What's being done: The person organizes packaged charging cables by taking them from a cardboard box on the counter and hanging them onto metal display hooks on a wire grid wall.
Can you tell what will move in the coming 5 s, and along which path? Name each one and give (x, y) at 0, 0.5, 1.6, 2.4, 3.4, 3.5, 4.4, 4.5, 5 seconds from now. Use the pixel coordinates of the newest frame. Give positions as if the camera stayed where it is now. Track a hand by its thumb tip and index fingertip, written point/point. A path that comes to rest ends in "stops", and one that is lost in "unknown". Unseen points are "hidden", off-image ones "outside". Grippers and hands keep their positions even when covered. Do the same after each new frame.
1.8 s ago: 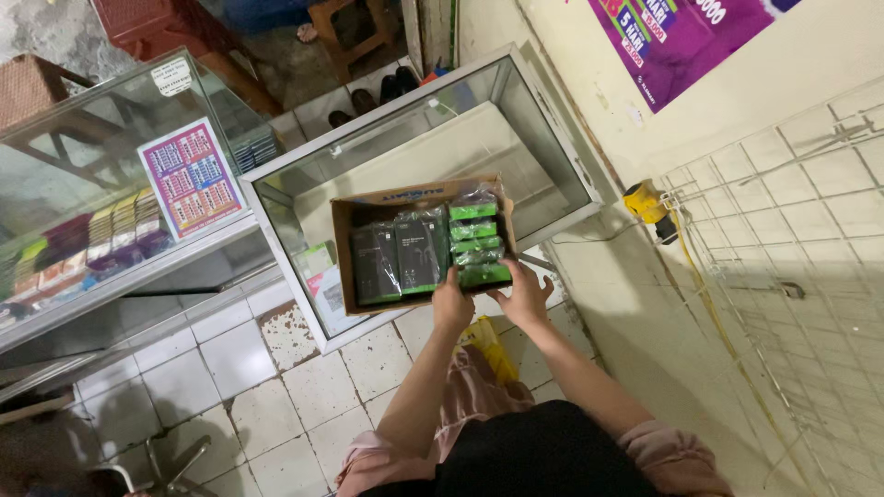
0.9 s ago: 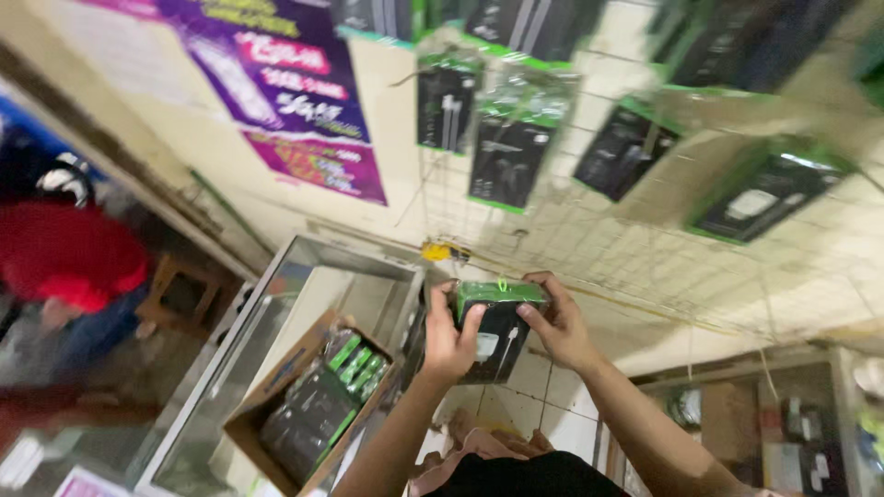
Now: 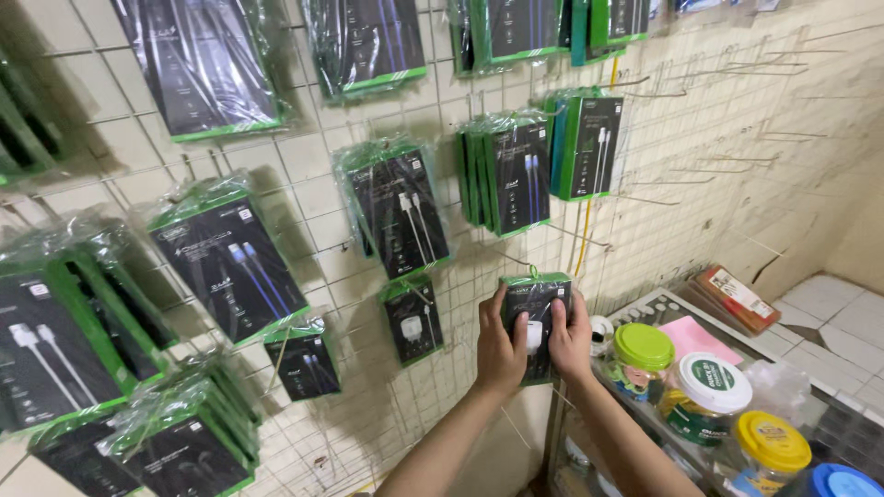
black and green wall charger package: (536, 326) (533, 318) (482, 280) hidden hidden hidden hidden hidden hidden
left hand: (526, 318)/(501, 284) (524, 308)/(500, 279) (469, 295)/(451, 262) outside outside outside outside outside outside
right hand: (556, 300)/(554, 290) (553, 293)/(554, 278) (494, 274)/(505, 258) outside outside outside outside outside outside

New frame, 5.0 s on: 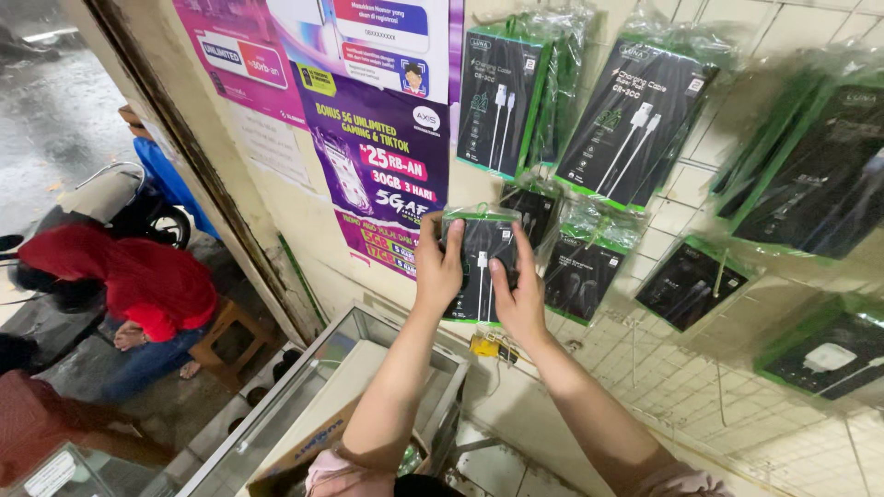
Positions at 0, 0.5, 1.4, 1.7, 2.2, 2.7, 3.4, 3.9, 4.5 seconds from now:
black and green white-cable package: (479, 268) (483, 260) (492, 266) (504, 248) (515, 218) (527, 208) stops
black and green white-cable package: hidden hidden hidden hidden hidden hidden (391, 440) (380, 421) (441, 380)
left hand: (457, 222)/(454, 216) (468, 208)/(461, 209) (490, 189)/(490, 196) (506, 177)/(503, 181) (504, 223)/(506, 187) (406, 336)/(395, 310) (393, 466)/(379, 448) (376, 433)/(357, 421) (419, 347)/(410, 347)
right hand: (494, 262)/(518, 223) (498, 250)/(517, 214) (501, 220)/(503, 198) (514, 205)/(516, 184) (521, 232)/(522, 190) (456, 332)/(470, 297) (410, 449)/(395, 431) (398, 415)/(395, 395) (449, 352)/(453, 343)

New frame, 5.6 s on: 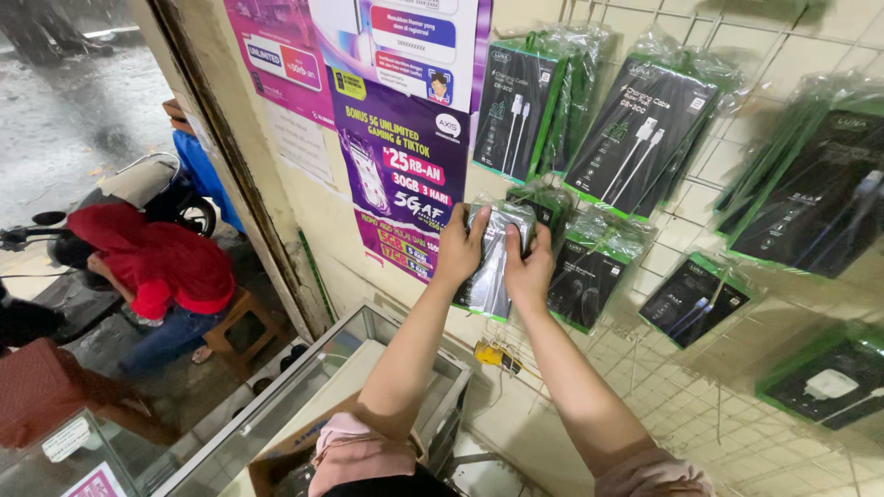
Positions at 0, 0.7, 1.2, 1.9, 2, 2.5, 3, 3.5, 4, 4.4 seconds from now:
black and green white-cable package: (493, 262) (522, 234) (527, 247) stops
black and green earphone package: (383, 450) (383, 450) (383, 450) (382, 465) (379, 468) (391, 406) (511, 367) (670, 413) outside outside
left hand: (486, 209)/(477, 216) (516, 222)/(501, 200) (364, 384)/(358, 374) outside/(367, 475) (368, 486)/(358, 454) (369, 386)/(362, 375) (496, 324)/(491, 316) (665, 354)/(658, 347) (842, 458)/(825, 445) outside
right hand: (511, 228)/(523, 222) (522, 244)/(546, 207) (419, 387)/(416, 360) (396, 475)/(383, 452) (395, 467)/(381, 445) (402, 383)/(406, 372) (533, 345)/(544, 343) (717, 396)/(727, 392) outside outside

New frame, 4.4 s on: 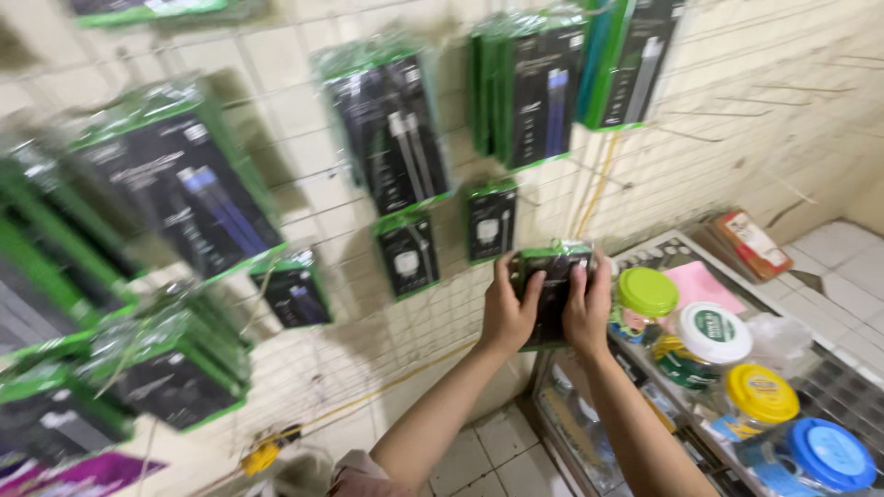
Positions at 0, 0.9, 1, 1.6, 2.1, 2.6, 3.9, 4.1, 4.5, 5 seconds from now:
black and green earphone package: (552, 294) (635, 242) (635, 241) (625, 233) (568, 194) (546, 186) stops
left hand: (538, 272)/(516, 252) (632, 222)/(634, 195) (631, 223)/(633, 195) (621, 223)/(632, 186) (560, 214)/(567, 167) (553, 235)/(539, 200) outside outside outside outside
right hand: (574, 265)/(574, 251) (663, 217)/(667, 202) (663, 217)/(667, 201) (651, 210)/(649, 194) (587, 173)/(582, 158) (579, 198)/(595, 178) outside outside outside outside

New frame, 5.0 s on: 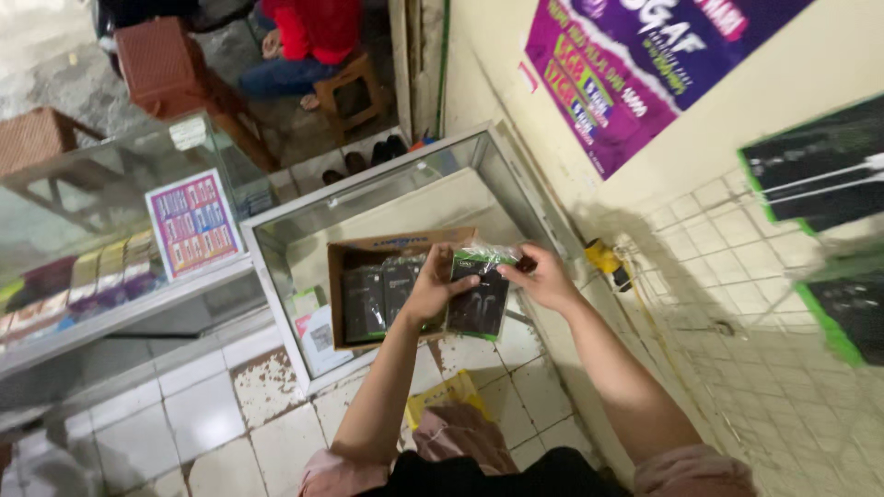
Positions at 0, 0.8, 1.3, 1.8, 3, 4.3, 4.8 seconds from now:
black and green earphone package: (479, 293) outside outside outside outside outside outside
left hand: (475, 278)/(461, 251) outside unknown
right hand: (501, 271)/(506, 265) outside outside outside outside outside outside

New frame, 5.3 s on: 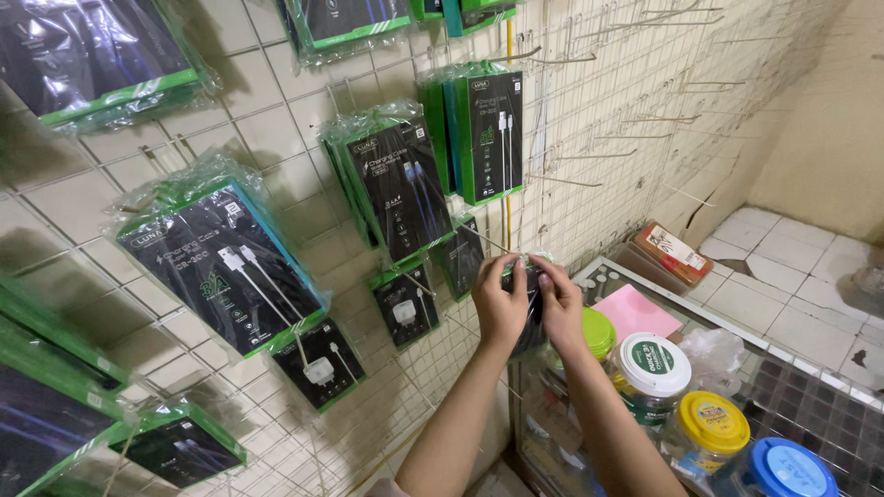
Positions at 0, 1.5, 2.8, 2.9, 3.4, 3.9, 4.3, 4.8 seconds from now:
black and green earphone package: (529, 305) (519, 286) (458, 256) (458, 256) (465, 261) (479, 248) stops
left hand: (520, 262)/(516, 257) (511, 260)/(504, 258) (418, 420)/(410, 403) (407, 436)/(402, 418) (463, 337)/(454, 302) (491, 272)/(472, 223) (496, 267)/(475, 219) (496, 277)/(481, 231)
right hand: (541, 276)/(531, 258) (516, 255)/(514, 253) (460, 324)/(480, 301) (453, 308)/(482, 283) (488, 235)/(483, 230) (490, 218)/(487, 219) (493, 214)/(490, 217) (500, 225)/(500, 214)

